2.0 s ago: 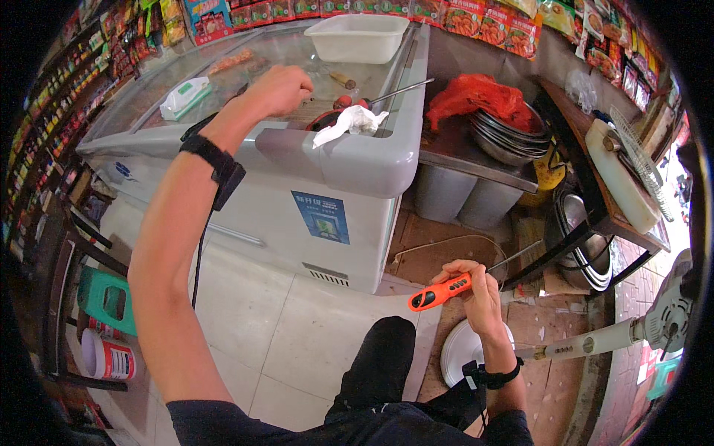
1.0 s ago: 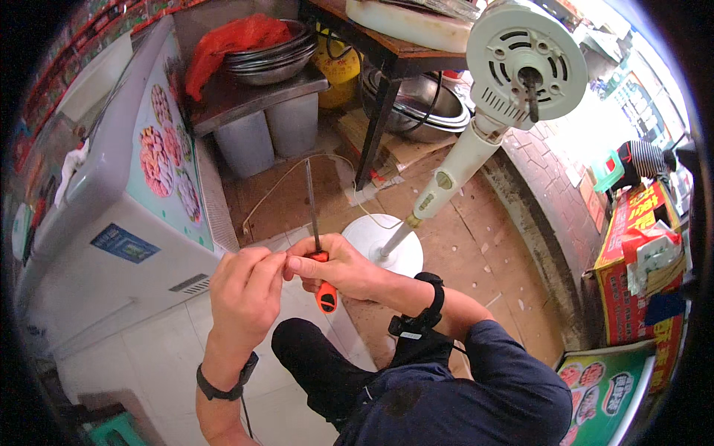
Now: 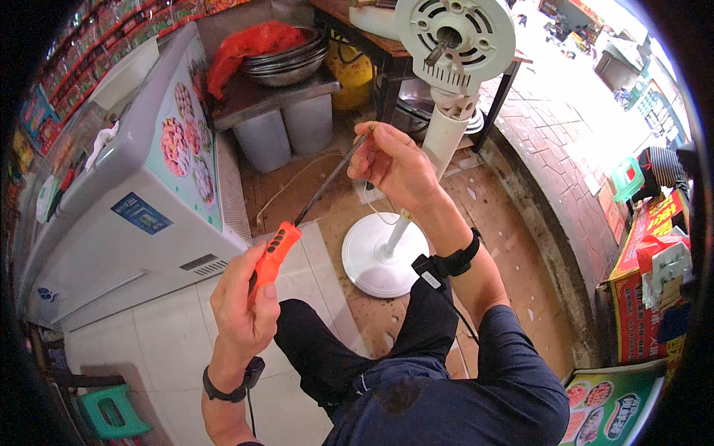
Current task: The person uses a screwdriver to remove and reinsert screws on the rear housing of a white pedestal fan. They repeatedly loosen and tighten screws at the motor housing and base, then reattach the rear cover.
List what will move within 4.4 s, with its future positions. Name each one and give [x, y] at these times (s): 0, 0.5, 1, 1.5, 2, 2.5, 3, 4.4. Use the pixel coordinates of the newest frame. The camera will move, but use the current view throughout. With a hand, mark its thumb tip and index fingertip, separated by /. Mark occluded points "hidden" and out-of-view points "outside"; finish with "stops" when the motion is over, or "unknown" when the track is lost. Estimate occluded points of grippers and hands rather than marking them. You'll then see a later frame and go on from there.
orange-handled screwdriver: [287, 234] [287, 222] [298, 216] [332, 132] [343, 108] [343, 96] [332, 80] [351, 74]
small metal screw: [365, 136] [375, 127] [386, 119] [413, 39] [421, 30] [423, 30] hidden hidden
left hand: [266, 282]/[260, 249] [260, 264]/[258, 229] [274, 268]/[274, 227] [307, 202]/[306, 137] [314, 175]/[316, 109] [314, 156]/[309, 95] [302, 118]/[299, 76] [341, 141]/[316, 91]
right hand: [382, 127]/[357, 128] [381, 125]/[359, 128] [392, 113]/[373, 118] [424, 40]/[399, 32] [432, 36]/[404, 28] [431, 35]/[404, 26] [450, 117]/[450, 107] [430, 81]/[462, 47]

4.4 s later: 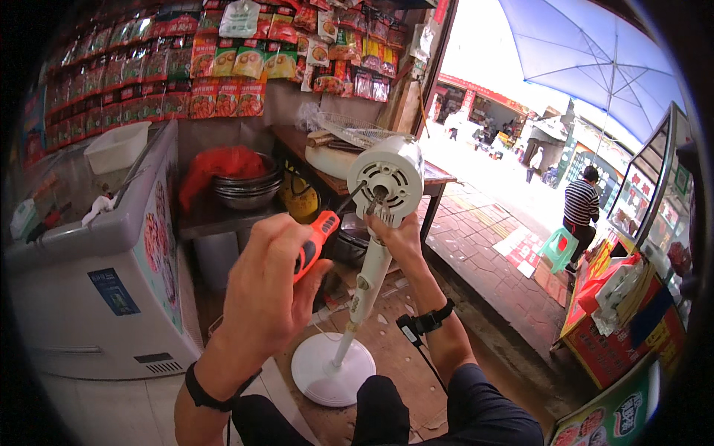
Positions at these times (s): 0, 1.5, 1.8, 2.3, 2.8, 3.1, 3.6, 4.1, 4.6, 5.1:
orange-handled screwdriver: [326, 223] [324, 220] [328, 221] [332, 224] [331, 226] [332, 227] [328, 230] [312, 230] [314, 230] [291, 218]
white pedestal fan: [377, 256] [378, 257] [380, 257] [379, 258] [379, 260] [379, 259] [380, 259] [380, 264] [382, 265] [396, 260]
left hand: [316, 262]/[310, 233] [319, 259]/[304, 227] [321, 268]/[304, 230] [325, 266]/[317, 225] [325, 270]/[311, 230] [324, 269]/[318, 229] [323, 270]/[302, 238] [302, 250]/[297, 220] [310, 249]/[310, 219] [285, 235]/[284, 216]
right hand: [367, 217]/[392, 187] [364, 219]/[394, 183] [362, 218]/[393, 182] [362, 218]/[394, 182] [363, 218]/[395, 182] [363, 220]/[395, 182] [363, 221]/[396, 182] [361, 220]/[398, 182] [360, 221]/[398, 182] [388, 225]/[391, 179]

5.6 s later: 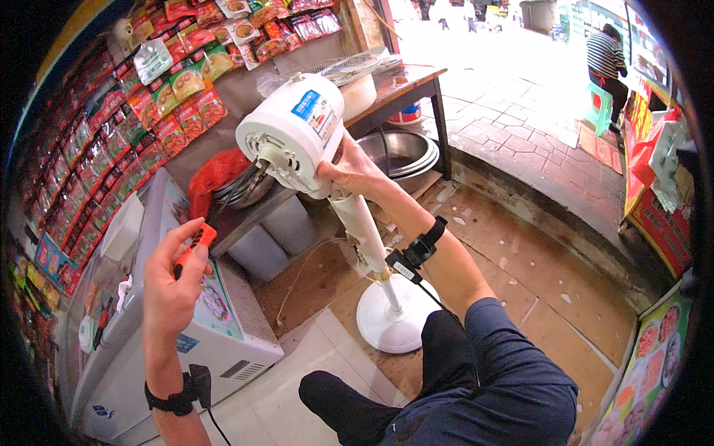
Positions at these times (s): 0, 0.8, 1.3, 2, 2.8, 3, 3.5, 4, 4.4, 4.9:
orange-handled screwdriver: [205, 234] [211, 238] [213, 249] [220, 231] [220, 219] [219, 219] [244, 274] [253, 255] stops
white pedestal fan: [353, 214] [352, 217] [338, 223] [340, 221] [347, 217] [345, 217] [344, 221] [348, 222] [351, 221] [353, 220]
left hand: [201, 252]/[203, 227] [213, 257]/[207, 226] [215, 269]/[208, 237] [207, 244]/[225, 229] [214, 230]/[225, 218] [216, 227]/[220, 206] [241, 290]/[238, 268] [252, 272]/[249, 251] [254, 271]/[252, 247] [261, 276]/[250, 245]
right hand: [315, 169]/[316, 121] [326, 167]/[327, 119] [329, 155]/[347, 62] [305, 148]/[322, 74] [308, 145]/[318, 75] [306, 148]/[320, 78] [307, 187]/[347, 98] [304, 180]/[350, 103] [310, 177]/[352, 103] [310, 178]/[354, 102]

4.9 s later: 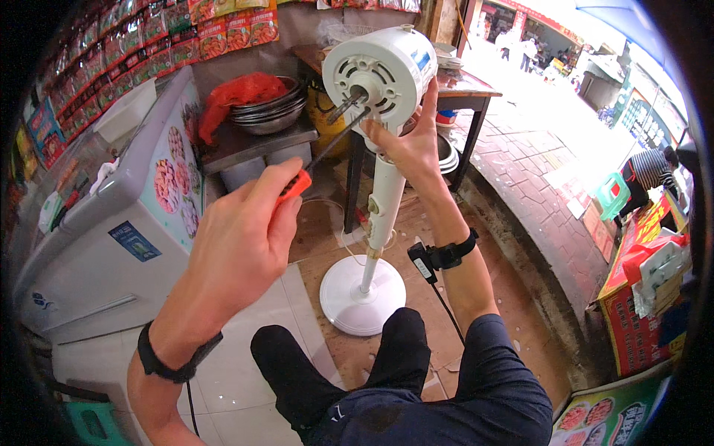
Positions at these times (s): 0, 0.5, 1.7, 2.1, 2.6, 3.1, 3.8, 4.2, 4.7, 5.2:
orange-handled screwdriver: [298, 182] [307, 183] [311, 166] [300, 164] [292, 162] [295, 168] [237, 134] [256, 135] [202, 220] [171, 211]
white pedestal fan: [387, 187] [384, 188] [384, 194] [384, 188] [387, 188] [386, 190] [385, 170] [377, 110] [384, 152] [345, 205]
left hand: [295, 203]/[299, 164] [298, 205]/[305, 163] [284, 169]/[315, 164] [272, 165]/[302, 161] [262, 158]/[294, 155] [282, 165]/[303, 160] [236, 150]/[242, 139] [279, 137]/[275, 148] [240, 202]/[231, 188] [171, 255]/[173, 249]
right hand: [367, 128]/[437, 81] [363, 126]/[434, 82] [361, 123]/[441, 79] [411, 90]/[432, 73] [426, 63]/[405, 56] [427, 64]/[408, 59] [456, 97]/[419, 92] [400, 117]/[407, 96] [420, 93]/[373, 107] [350, 124]/[327, 101]

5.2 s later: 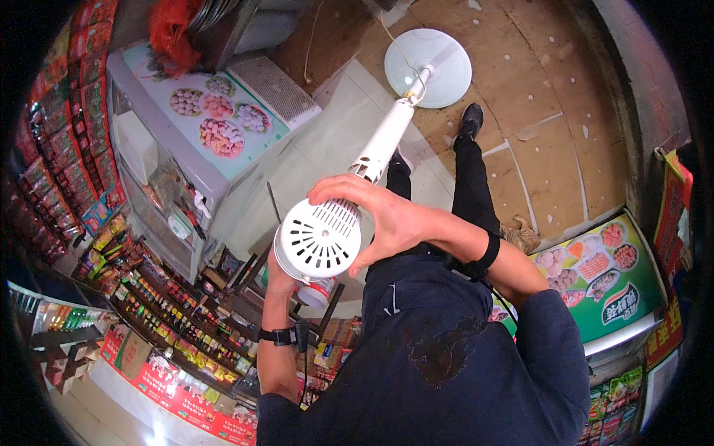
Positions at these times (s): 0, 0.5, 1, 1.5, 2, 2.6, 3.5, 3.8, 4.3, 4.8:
orange-handled screwdriver: [277, 214] [288, 229] [288, 216] [295, 178] [303, 229] [294, 224] [304, 220] [297, 219] [275, 221] [262, 219]
white pedestal fan: [370, 165] [366, 182] [371, 163] [373, 117] [371, 123] [441, 95] [430, 104] stops
left hand: [305, 244]/[295, 224] [309, 260]/[301, 243] [316, 255]/[302, 229] [326, 183]/[308, 178] [319, 229]/[313, 227] [308, 228]/[305, 225] [307, 240]/[297, 225] [240, 221]/[240, 216] [204, 191]/[201, 189] [204, 188]/[203, 189]
right hand: [353, 276]/[316, 199] [343, 288]/[308, 233] [350, 251]/[315, 202] [386, 139]/[366, 88] [380, 141]/[356, 116] [428, 100]/[439, 84] [304, 209]/[309, 199] [288, 201]/[292, 214] [263, 204]/[274, 214] [250, 203]/[259, 209]

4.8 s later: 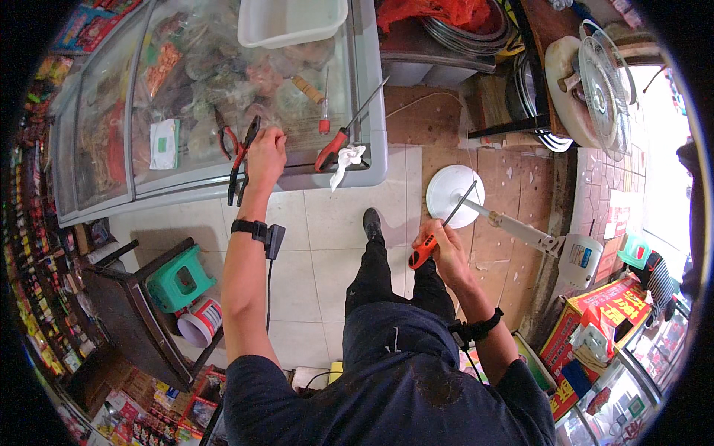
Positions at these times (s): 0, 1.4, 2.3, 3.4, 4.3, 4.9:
orange-handled screwdriver: [430, 242] [515, 334] [460, 283] [485, 268] [475, 269] [473, 271]
small metal screw: hidden hidden [456, 251] [519, 232] hidden hidden
left hand: [283, 137]/[280, 135] [531, 322]/[535, 320] [455, 257]/[456, 248] [515, 233]/[518, 229] [283, 137]/[279, 136] [277, 124]/[275, 121]
right hand: [437, 220]/[422, 230] [539, 303]/[523, 317] [470, 244]/[456, 258] [508, 217]/[501, 240] [481, 239]/[470, 234] [478, 244]/[472, 240]

